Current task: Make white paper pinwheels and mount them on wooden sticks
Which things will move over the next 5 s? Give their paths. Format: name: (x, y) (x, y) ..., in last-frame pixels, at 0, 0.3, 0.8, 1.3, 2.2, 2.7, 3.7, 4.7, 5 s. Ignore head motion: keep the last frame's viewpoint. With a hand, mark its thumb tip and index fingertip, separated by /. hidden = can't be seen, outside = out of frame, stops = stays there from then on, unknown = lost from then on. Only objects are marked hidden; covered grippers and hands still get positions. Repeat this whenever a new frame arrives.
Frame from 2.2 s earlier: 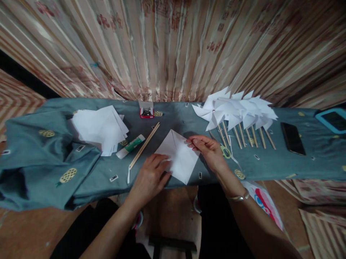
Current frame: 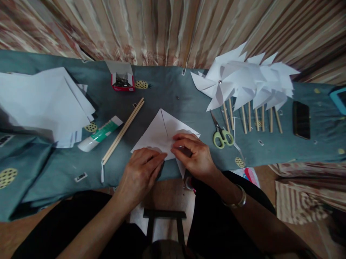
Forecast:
white paper pinwheel sheet: (167, 140) (167, 140) (168, 141) (167, 140) (165, 138) (169, 141) (166, 151) (161, 153) (159, 152)
left hand: (162, 162)/(168, 156) (162, 162)/(168, 156) (162, 162)/(167, 156) (162, 163)/(167, 156) (163, 162)/(167, 157) (163, 162)/(167, 157) (166, 173)/(168, 169) (164, 181)/(170, 172) (165, 183)/(169, 174)
right hand: (173, 149)/(172, 149) (173, 149)/(171, 151) (174, 150)/(169, 148) (176, 152)/(166, 148) (176, 152)/(165, 146) (188, 139)/(179, 125) (188, 151)/(178, 146) (172, 158)/(172, 159) (171, 155)/(169, 157)

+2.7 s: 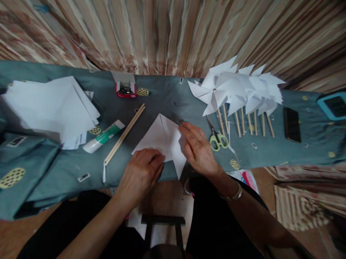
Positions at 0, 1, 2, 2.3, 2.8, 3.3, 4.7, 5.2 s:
white paper pinwheel sheet: (167, 143) (164, 149) (161, 150) stops
left hand: (162, 163)/(165, 159) (165, 174)/(167, 170) (163, 182)/(168, 172) (163, 183)/(168, 175) (163, 182)/(167, 174) (163, 180)/(168, 173) stops
right hand: (185, 142)/(177, 129) (185, 153)/(176, 149) (171, 160)/(170, 161) (169, 157)/(168, 159) (169, 156)/(167, 159) (169, 156)/(167, 158) (167, 162)/(158, 158) (165, 162)/(157, 160)

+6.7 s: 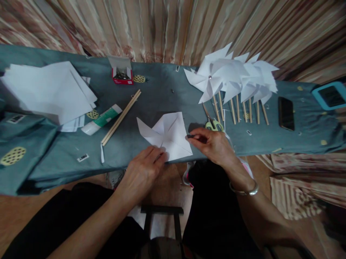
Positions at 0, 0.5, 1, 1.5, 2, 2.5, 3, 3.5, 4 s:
right hand: (189, 140)/(188, 136) (191, 154)/(184, 147) (176, 144)/(173, 145) (169, 141)/(168, 142) (168, 141)/(166, 143) (168, 141)/(166, 142) (168, 140)/(166, 141) (169, 144)/(161, 141) (170, 149)/(161, 139)

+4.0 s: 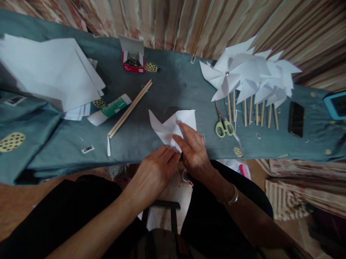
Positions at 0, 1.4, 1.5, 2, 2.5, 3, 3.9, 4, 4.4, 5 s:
white paper pinwheel sheet: (172, 132) (176, 127) (177, 127) (176, 136) (178, 134) (179, 134) (175, 133) stops
left hand: (178, 163)/(180, 159) (159, 148)/(167, 138) (158, 143)/(166, 135) (166, 141)/(173, 130) (179, 160)/(183, 157) (171, 159)/(177, 156) (173, 162)/(179, 152) (174, 162)/(180, 152) stops
right hand: (180, 146)/(171, 135) (197, 118)/(194, 111) (198, 120)/(196, 113) (199, 138)/(197, 133) (206, 138)/(205, 137) (201, 153)/(194, 147) (182, 137)/(179, 141) (181, 137)/(179, 141) (180, 138)/(177, 140) (179, 137)/(176, 138)

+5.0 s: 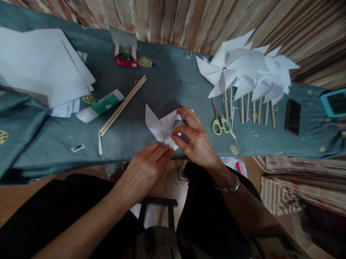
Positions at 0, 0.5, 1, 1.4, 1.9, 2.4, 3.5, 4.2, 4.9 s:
left hand: (170, 160)/(175, 153) (169, 160)/(174, 154) (169, 158)/(175, 154) (165, 154)/(170, 148) (156, 140)/(160, 137) (170, 156)/(175, 149) (168, 157)/(174, 150) (170, 157)/(176, 151) (170, 156)/(176, 151)
right hand: (174, 135)/(171, 136) (173, 135)/(169, 136) (176, 140)/(167, 136) (175, 143)/(164, 136) (174, 143)/(167, 135) (177, 144)/(167, 134) (178, 146)/(167, 132) (184, 149)/(173, 139) (184, 148)/(172, 137)

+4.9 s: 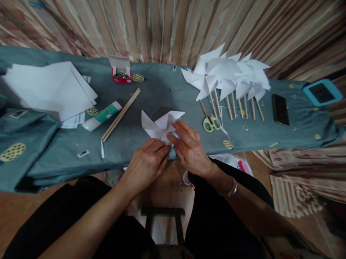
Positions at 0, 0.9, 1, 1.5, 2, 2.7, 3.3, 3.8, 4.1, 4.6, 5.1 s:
white paper pinwheel sheet: (164, 131) (163, 131) (163, 131) (164, 131) (162, 132) (162, 130) (153, 130) (156, 131) (157, 131) (157, 131) (155, 125)
left hand: (166, 154)/(172, 149) (166, 154)/(172, 149) (166, 154)/(172, 149) (160, 149)/(161, 141) (142, 137)/(141, 131) (147, 129)/(156, 126) (151, 130)/(154, 128) (162, 132)/(157, 128) (159, 131)/(158, 129) (161, 133)/(158, 128) (155, 127)/(152, 123)
right hand: (178, 146)/(167, 137) (175, 143)/(163, 135) (175, 143)/(163, 135) (171, 147)/(163, 135) (172, 138)/(162, 136) (167, 137)/(160, 136) (148, 166)/(155, 132) (153, 164)/(153, 131) (158, 159)/(155, 130) (158, 160)/(154, 131) (171, 139)/(170, 120)

